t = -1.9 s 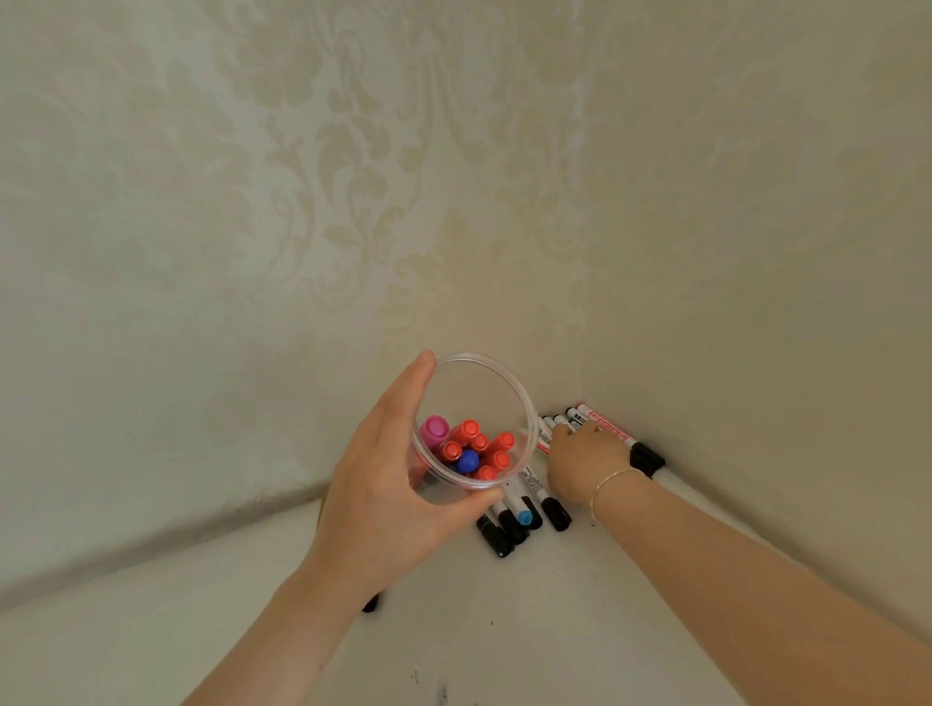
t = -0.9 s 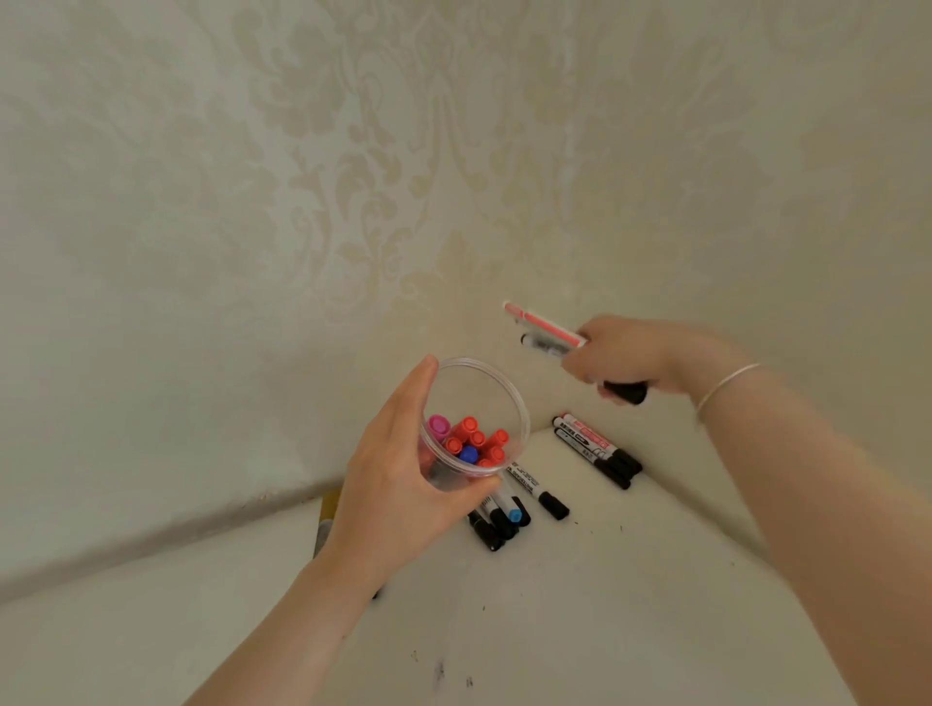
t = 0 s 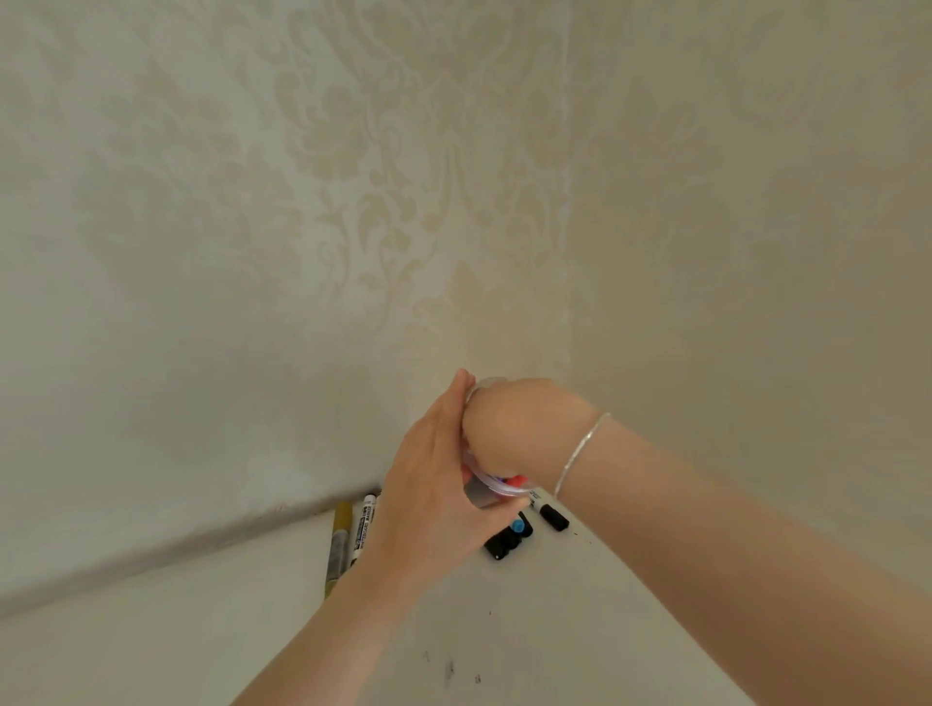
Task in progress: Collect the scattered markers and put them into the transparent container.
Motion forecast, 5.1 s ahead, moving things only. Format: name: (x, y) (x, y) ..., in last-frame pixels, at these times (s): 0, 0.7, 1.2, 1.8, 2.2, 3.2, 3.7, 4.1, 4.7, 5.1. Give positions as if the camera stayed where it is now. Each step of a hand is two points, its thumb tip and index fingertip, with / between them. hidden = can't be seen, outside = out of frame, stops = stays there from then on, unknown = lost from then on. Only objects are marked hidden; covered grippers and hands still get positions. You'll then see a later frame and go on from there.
transparent plastic container: (498, 459) (505, 460) (506, 458) (506, 447) (497, 428) (490, 453) (477, 440) (486, 451) (496, 492) (499, 504)
bunch of markers with black and blue caps: (537, 424) (512, 451) (502, 442) (505, 442) (499, 424) (489, 451) (478, 437) (481, 449) hidden hidden
bunch of three black-capped markers, one red-labelled: (596, 462) (596, 462) (596, 462) (596, 462) (582, 453) (597, 436) (553, 362) (554, 397) (518, 431) (500, 449)
left hand: (536, 504)/(472, 375) (539, 507)/(468, 370) (535, 504)/(472, 387) (536, 498)/(479, 395) (524, 485)/(470, 383) (513, 509)/(456, 401) (516, 498)/(439, 384) (539, 517)/(452, 373) (534, 538)/(459, 395) (543, 543)/(482, 401)
right hand: (473, 452)/(477, 448) (468, 447)/(476, 438) (518, 431)/(469, 425) (630, 378)/(612, 387) (588, 467)/(590, 440) (597, 439)/(599, 443) (591, 383)/(591, 407) (570, 392)/(583, 408) (491, 462)/(481, 436) (484, 462)/(485, 436)

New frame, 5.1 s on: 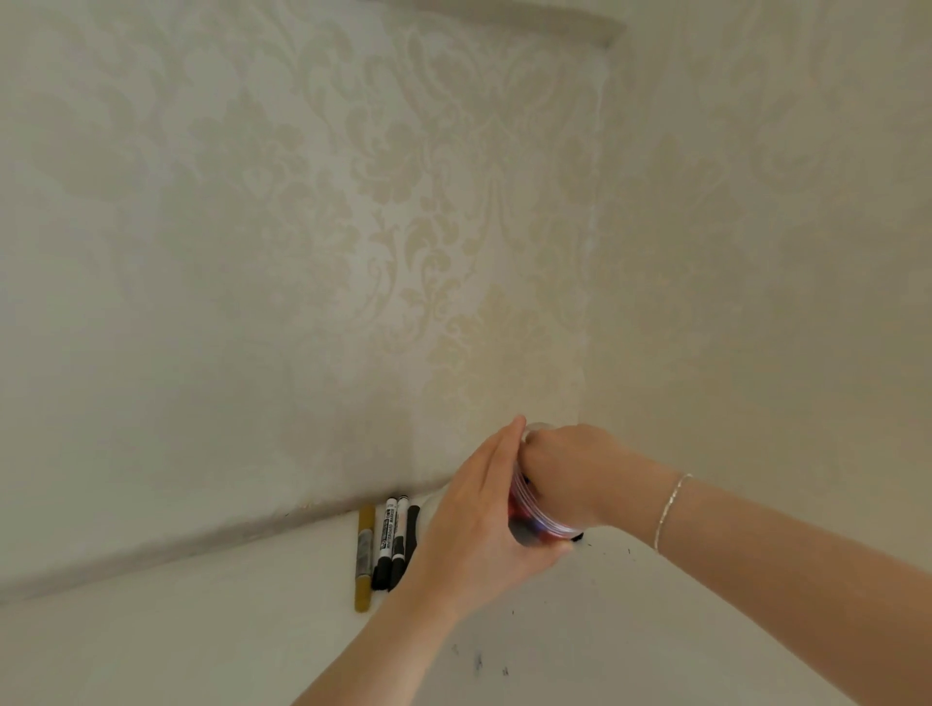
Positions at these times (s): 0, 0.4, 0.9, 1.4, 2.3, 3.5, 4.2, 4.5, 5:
transparent plastic container: (539, 507) (539, 504) (535, 508) (530, 512) (528, 497) (509, 487) (516, 493) (513, 487) (503, 478)
bunch of markers with black and blue caps: hidden hidden hidden hidden (521, 490) (496, 484) (506, 489) (503, 485) (502, 473)
bunch of three black-capped markers, one red-labelled: (543, 456) (523, 469) (527, 471) (524, 477) (530, 485) (515, 478) (521, 480) (520, 480) (521, 456)
white marker with black cap: (566, 523) (566, 523) (566, 523) (566, 523) (566, 523) (566, 523) (566, 523) (566, 523) (553, 449)
left hand: (577, 544)/(526, 412) (566, 542)/(514, 417) (572, 544)/(516, 419) (563, 550)/(508, 426) (548, 552)/(494, 427) (535, 544)/(483, 432) (541, 547)/(491, 435) (539, 541)/(487, 432) (526, 546)/(470, 480)
right hand: (519, 469)/(517, 446) (526, 468)/(508, 460) (501, 462)/(520, 460) (497, 467)/(514, 486) (541, 478)/(484, 466) (543, 476)/(542, 471) (534, 453)/(537, 462) (523, 431)/(516, 447) (567, 517)/(561, 511)

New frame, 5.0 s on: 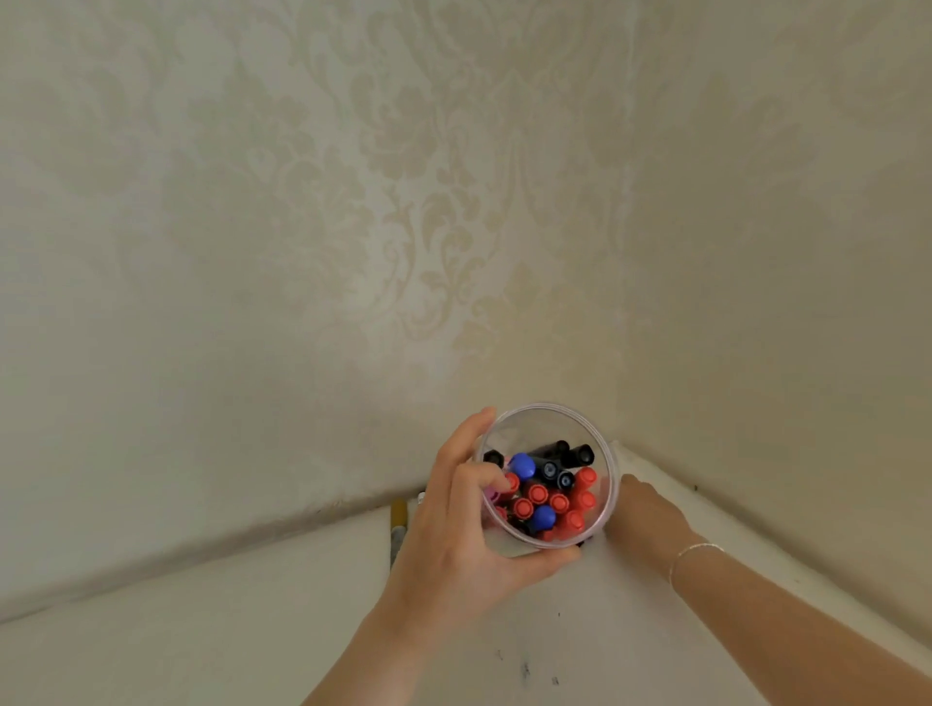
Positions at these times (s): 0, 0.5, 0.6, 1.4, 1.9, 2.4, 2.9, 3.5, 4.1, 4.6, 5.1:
transparent plastic container: (546, 476) (498, 451) (493, 450) (488, 473) (484, 463) (490, 464) (492, 470) (496, 480) (503, 488) (499, 484) (456, 462)
bunch of markers with black and blue caps: (545, 470) (498, 450) (493, 448) hidden hidden hidden hidden hidden hidden hidden hidden
bunch of three black-capped markers, one red-labelled: (571, 456) (517, 433) (512, 431) hidden hidden hidden hidden hidden hidden hidden (475, 438)
white marker with black cap: (597, 430) (575, 308) (560, 328) (477, 427) hidden hidden hidden hidden hidden hidden hidden
left hand: (576, 551)/(509, 479) (536, 513)/(472, 473) (529, 510)/(467, 474) (533, 522)/(463, 491) (527, 525)/(458, 494) (523, 520)/(456, 494) (531, 530)/(461, 499) (535, 535)/(469, 508) (537, 546)/(470, 518) (537, 538)/(463, 514) (488, 523)/(427, 493)
right hand: (611, 508)/(604, 500) (626, 243)/(667, 272) (584, 262)/(614, 288) (456, 402)/(458, 404) (472, 427)/(459, 423) (507, 411)/(462, 405) (489, 446)/(462, 445) (488, 467)/(485, 481) (498, 470)/(459, 448) (499, 465)/(481, 460) (575, 368)/(538, 368)

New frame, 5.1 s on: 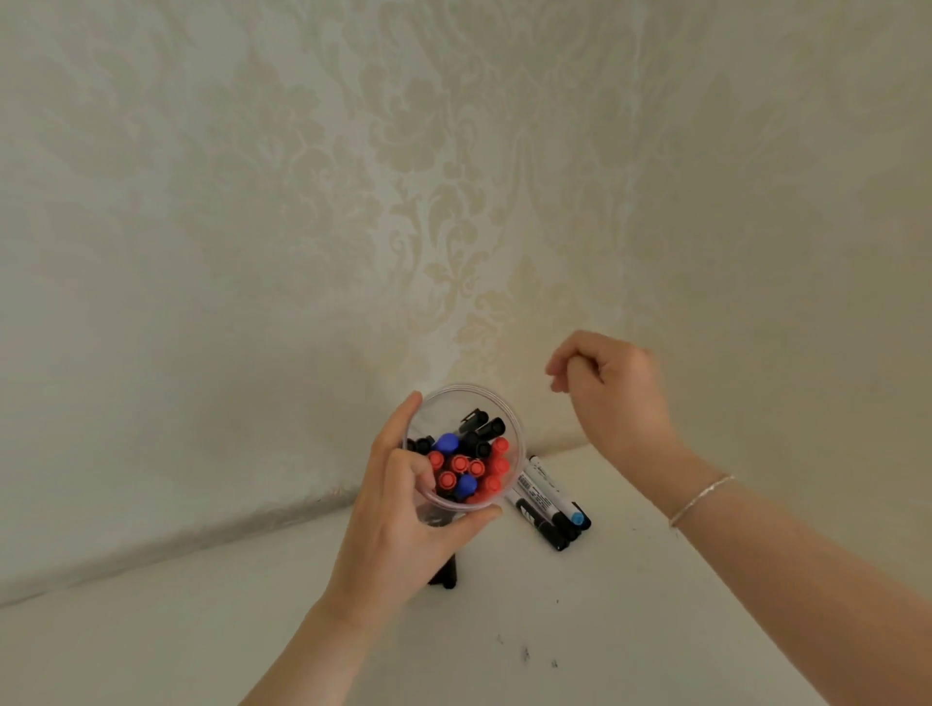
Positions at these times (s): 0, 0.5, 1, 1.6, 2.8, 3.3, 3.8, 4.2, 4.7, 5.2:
transparent plastic container: (463, 450) (456, 441) (461, 448) (446, 426) (461, 432) (446, 422) (449, 424) (456, 425) (464, 424) (449, 429)
bunch of three black-capped markers, one red-labelled: (482, 426) (477, 417) (482, 426) (464, 405) hidden hidden hidden hidden hidden hidden
bunch of four white markers, one with light-blue ends: (548, 504) (534, 489) (545, 496) (542, 335) (494, 392) (479, 374) (467, 378) (456, 370) (455, 397) (432, 411)
left hand: (494, 509)/(434, 479) (484, 498)/(432, 466) (492, 508)/(437, 476) (483, 479)/(421, 453) (488, 485)/(436, 452) (479, 475)/(423, 443) (483, 475)/(425, 447) (486, 478)/(432, 449) (501, 477)/(441, 442) (489, 482)/(429, 447)
right hand: (580, 361)/(544, 359) (526, 515)/(544, 477) (535, 499)/(546, 486) (558, 392)/(540, 376) (525, 409)/(503, 359) (509, 383)/(495, 369) (502, 383)/(471, 368) (483, 359)/(462, 333) (433, 387)/(460, 369) (431, 372)/(438, 366)

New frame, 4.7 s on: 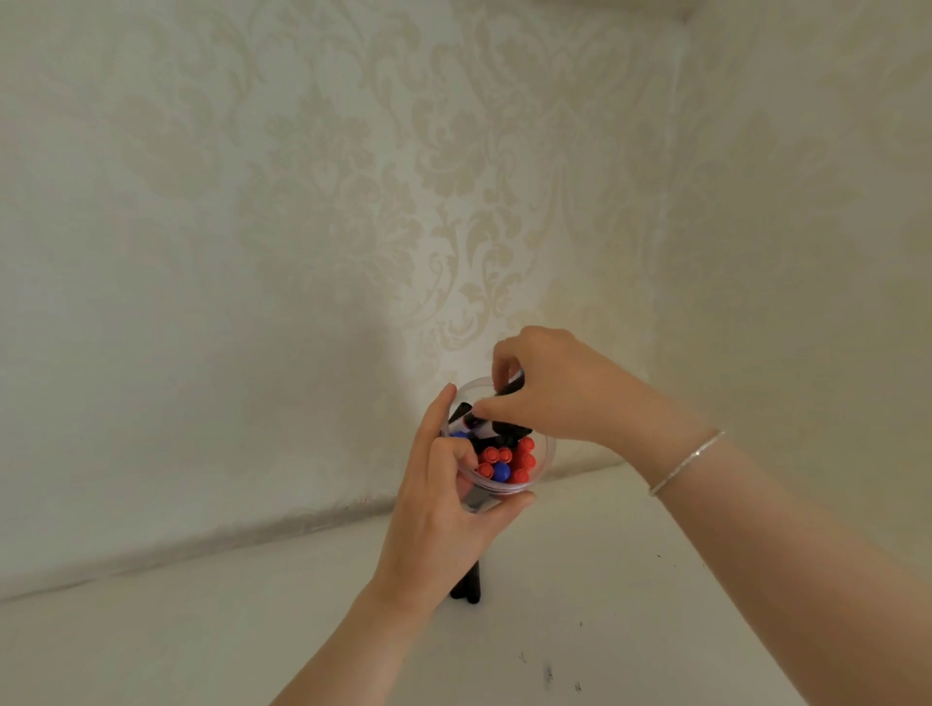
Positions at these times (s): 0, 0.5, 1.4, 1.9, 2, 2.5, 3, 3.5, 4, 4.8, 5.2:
transparent plastic container: (498, 441) (483, 445) (407, 474) (326, 498) (325, 495) (319, 489) (336, 493) (325, 485) (324, 483) (332, 485) (339, 481)
bunch of four white markers, one with light-blue ends: (491, 415) (471, 427) (400, 454) (320, 481) (319, 478) (314, 473) (328, 476) (319, 470) (318, 468) (324, 470) (332, 466)
all-black marker: (475, 584) (475, 584) (475, 584) (475, 584) (469, 557) (465, 552) (478, 550) (487, 508) (488, 468) (462, 523) (440, 454)
pair of white markers with black caps: (462, 588) (462, 588) (462, 588) (462, 588) (462, 588) (429, 552) (433, 556) (408, 560) (408, 560) (429, 545) (373, 453)
left hand: (532, 495)/(476, 458) (520, 499)/(465, 462) (453, 530)/(384, 495) (360, 554)/(293, 522) (359, 552)/(292, 515) (356, 545)/(294, 475) (368, 550)/(310, 467) (366, 542)/(294, 472) (364, 538)/(295, 471) (370, 541)/(302, 471) (373, 540)/(300, 435)
right hand: (469, 404)/(495, 388) (469, 390)/(476, 384) (405, 423)/(393, 415) (453, 537)/(485, 513) (445, 546)/(485, 525) (423, 558)/(472, 532) (450, 562)/(470, 554) (489, 488)/(483, 472) (486, 469)/(486, 465) (457, 563)/(484, 533) (444, 447)/(450, 453)

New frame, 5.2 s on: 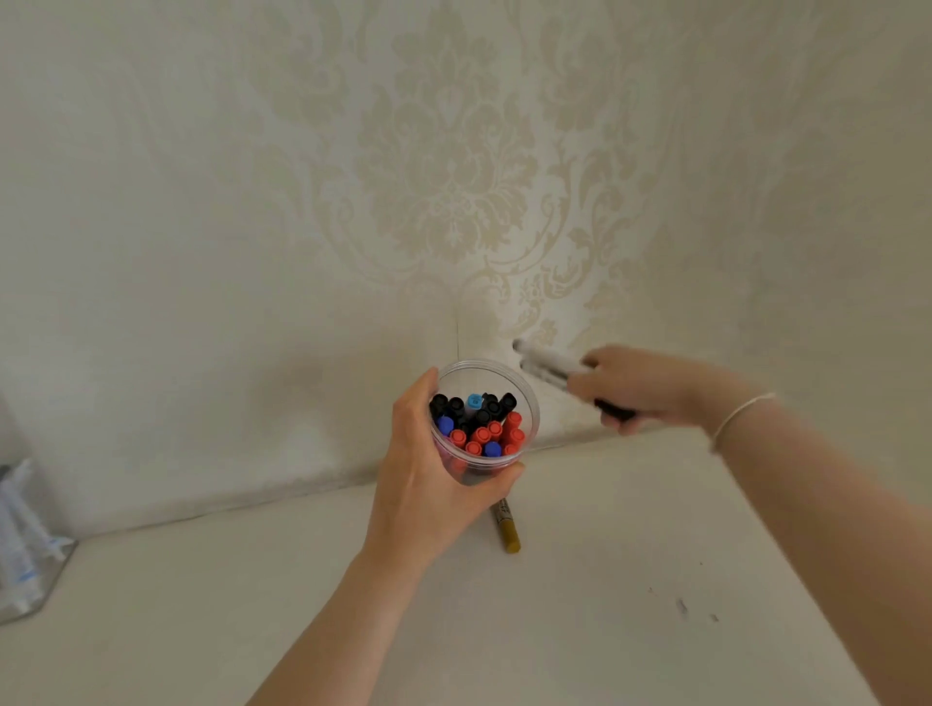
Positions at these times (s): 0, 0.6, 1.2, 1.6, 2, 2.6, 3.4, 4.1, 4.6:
transparent plastic container: (484, 418) (487, 411) (481, 407) (478, 402) (495, 407) (505, 419) stops
bunch of four white markers, one with light-blue ends: (475, 403) (475, 400) (467, 397) (464, 396) (480, 400) (487, 408) (488, 401) stops
all-black marker: (585, 393) (530, 362) (497, 372) (479, 374) hidden hidden hidden hidden hidden
pair of white markers with black caps: (572, 380) (546, 342) (512, 357) (503, 360) (510, 370) (519, 382) (510, 381) hidden hidden
left hand: (518, 475)/(443, 371) (527, 467)/(426, 357) (521, 458)/(419, 350) (516, 452)/(431, 343) (528, 464)/(485, 374) (538, 479)/(482, 371) (537, 473)/(468, 365) stops
right hand: (573, 389)/(579, 396) (570, 358)/(571, 370) (518, 377)/(504, 360) (541, 358)/(503, 364) (540, 369)/(511, 357) (514, 343)/(508, 334) (497, 311)/(506, 331) (590, 324)/(580, 319) (619, 461)/(606, 434)

